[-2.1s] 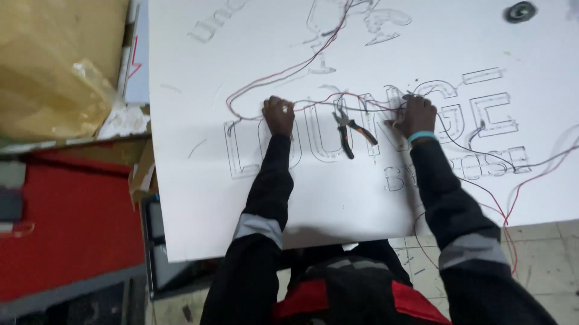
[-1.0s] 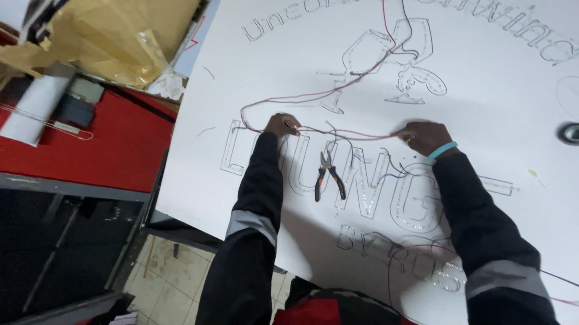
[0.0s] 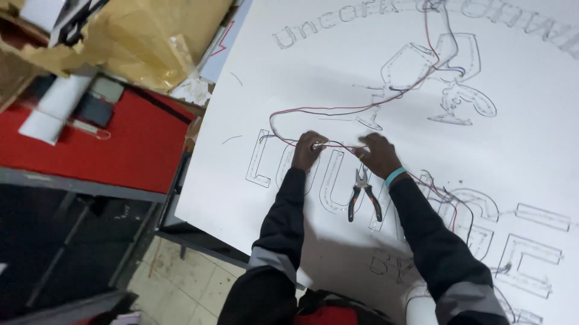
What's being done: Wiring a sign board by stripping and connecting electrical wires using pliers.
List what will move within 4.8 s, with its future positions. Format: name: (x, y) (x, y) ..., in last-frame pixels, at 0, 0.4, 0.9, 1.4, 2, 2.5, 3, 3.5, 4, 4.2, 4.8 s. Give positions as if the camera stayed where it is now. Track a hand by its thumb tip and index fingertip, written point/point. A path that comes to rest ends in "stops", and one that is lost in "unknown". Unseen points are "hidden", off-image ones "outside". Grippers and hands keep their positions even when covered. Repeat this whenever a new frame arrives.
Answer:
long red and black wire pair: (362, 150) (366, 142) (365, 146) (366, 140) (363, 141) (362, 139) (356, 140) (359, 141) (358, 142) (355, 140) (358, 135)
left hand: (330, 145)/(328, 138) (294, 134)/(295, 127) (298, 132)/(300, 132) (316, 134)/(313, 128) (311, 132)/(312, 132) (322, 155)/(321, 156) (325, 159)/(325, 155) (329, 140)/(325, 150) (331, 137)/(323, 137) (331, 140)/(324, 144) (336, 137)/(330, 140)
right hand: (353, 150)/(357, 139) (362, 142)/(361, 136) (365, 150)/(360, 148) (365, 143)/(361, 141) (362, 144)/(360, 142) (362, 143)/(358, 140) (357, 143)/(352, 139) (359, 144)/(357, 143) (352, 141)/(359, 143) (352, 139)/(360, 143) (357, 135)/(361, 135)

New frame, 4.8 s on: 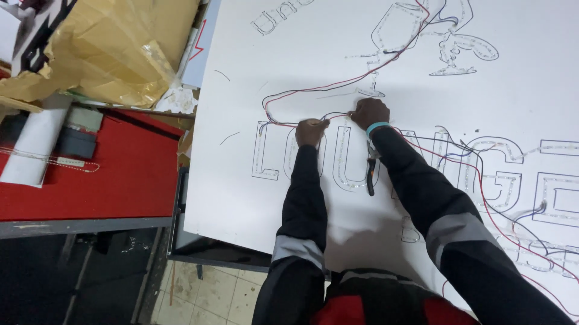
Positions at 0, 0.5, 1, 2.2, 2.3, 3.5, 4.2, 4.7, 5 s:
long red and black wire pair: (352, 114) (352, 110) (351, 114) (349, 110) (349, 110) (328, 125) (326, 123) (353, 127) (363, 125)
left hand: (331, 120)/(326, 125) (288, 118)/(281, 125) (297, 112)/(290, 117) (275, 129)/(266, 121) (277, 127)/(268, 120) (299, 115)/(272, 124) (308, 124)/(264, 122) (289, 125)/(259, 129) (364, 130)/(366, 136)
right hand: (351, 113)/(355, 113) (353, 109)/(358, 109) (351, 115)/(357, 114) (349, 112)/(356, 112) (349, 111)/(356, 112) (319, 128)/(319, 123) (308, 130)/(309, 123) (397, 148)/(398, 138) (392, 141)/(396, 136)

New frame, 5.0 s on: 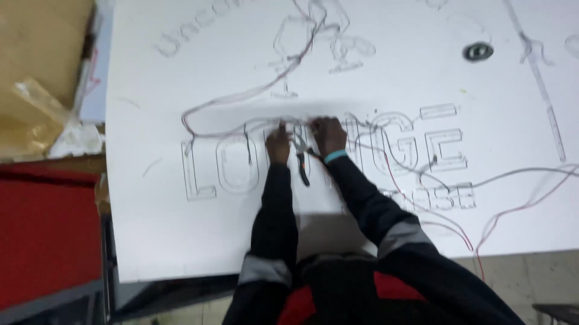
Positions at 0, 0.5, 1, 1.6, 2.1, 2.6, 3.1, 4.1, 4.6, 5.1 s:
pliers with black and orange handles: (304, 155) (304, 155) (299, 154) (323, 176) (336, 177) (335, 159) (334, 176) (303, 133) (302, 128) (308, 126)
long red and black wire pair: (285, 121) (287, 117) (279, 116) (285, 108) (288, 115) (288, 121) (289, 107) (280, 105) (289, 107) (288, 108)
left hand: (286, 125)/(290, 130) (288, 114)/(289, 116) (278, 106)/(289, 116) (284, 104)/(281, 104) (291, 108)/(293, 113) (296, 115)/(286, 121) (288, 98)/(291, 104) (290, 102)/(287, 100) (295, 99)/(289, 103) (285, 103)/(288, 99)
right hand: (313, 130)/(315, 126) (318, 126)/(306, 123) (301, 158)/(305, 143) (315, 174)/(323, 168) (335, 184)/(332, 172) (325, 162)/(323, 159) (326, 181)/(324, 174) (298, 140)/(300, 136) (298, 130)/(298, 131) (303, 130)/(307, 125)

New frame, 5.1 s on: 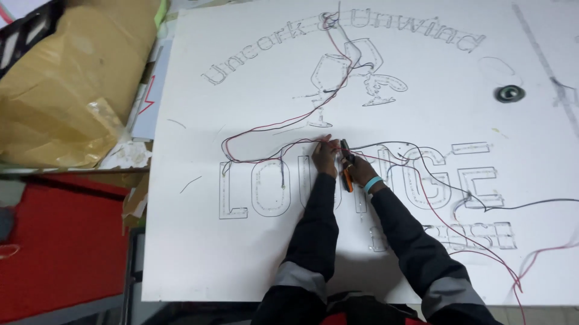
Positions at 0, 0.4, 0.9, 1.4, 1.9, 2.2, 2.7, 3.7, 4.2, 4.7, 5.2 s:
pliers with black and orange handles: (347, 162) (342, 199) (346, 178) (341, 170) (345, 160) (347, 153) (358, 154) (353, 161) (352, 164) (353, 152) (374, 176)
long red and black wire pair: (329, 143) (331, 141) (333, 145) (333, 144) (335, 143) (335, 144) (342, 150) (339, 152) (331, 154) (339, 147) (331, 148)
left hand: (328, 138)/(330, 134) (331, 137)/(331, 130) (318, 136)/(330, 127) (316, 135)/(328, 124) (320, 134)/(330, 125) (319, 138)/(329, 126) (327, 137)/(337, 129) (334, 149)/(343, 149) (332, 148)/(342, 159) (327, 145)/(334, 145) (330, 139)/(341, 141)
right hand: (344, 166)/(347, 161) (344, 189)/(345, 195) (348, 184)/(348, 186) (338, 179)/(341, 180) (343, 166)/(348, 167) (355, 150)/(362, 155) (357, 159)/(365, 160) (350, 168)/(360, 173) (346, 174)/(356, 176) (361, 155)/(366, 160) (383, 181)/(391, 180)

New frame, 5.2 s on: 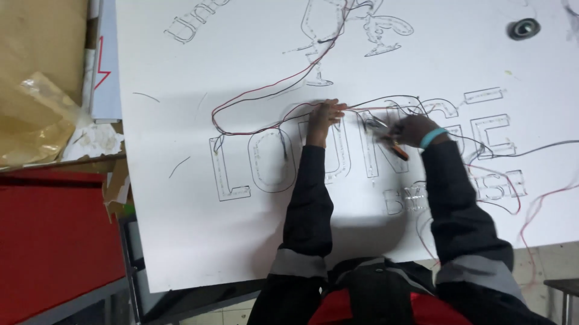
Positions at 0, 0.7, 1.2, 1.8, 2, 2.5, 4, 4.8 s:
pliers with black and orange handles: (386, 135) (443, 121) stops
long red and black wire pair: (329, 107) (345, 98) (338, 99) (333, 102) (336, 97) (330, 104) (341, 113) (341, 108)
left hand: (328, 97)/(338, 99) (353, 96)/(348, 98) (351, 99)/(350, 98) (332, 103)/(322, 93) (333, 97)/(327, 96) (329, 105)/(324, 103) (346, 118)/(342, 121) (351, 108)/(353, 106)
right hand: (392, 138)/(399, 135) (365, 126)/(364, 121) (358, 114)/(358, 114) (366, 109)/(364, 99) (364, 111)/(360, 104) (355, 106)/(353, 103) (368, 112)/(365, 111) (367, 115)/(357, 109)

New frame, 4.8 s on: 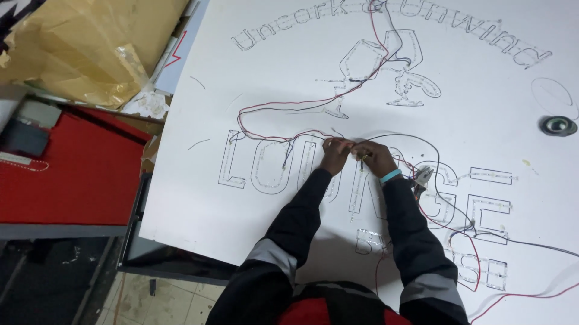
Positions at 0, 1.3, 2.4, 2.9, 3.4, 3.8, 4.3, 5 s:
left hand: (352, 144)/(355, 144) (350, 155)/(356, 147) (356, 156)/(359, 155) (358, 158)/(356, 159) (354, 153)/(354, 155) (352, 153)/(353, 156) (352, 152)/(353, 156) (353, 159)/(350, 156)
right hand: (360, 154)/(351, 146) (363, 150)/(363, 149) (362, 152)/(359, 149) (358, 165)/(364, 163) (356, 159)/(358, 166) (354, 156)/(355, 150) stops

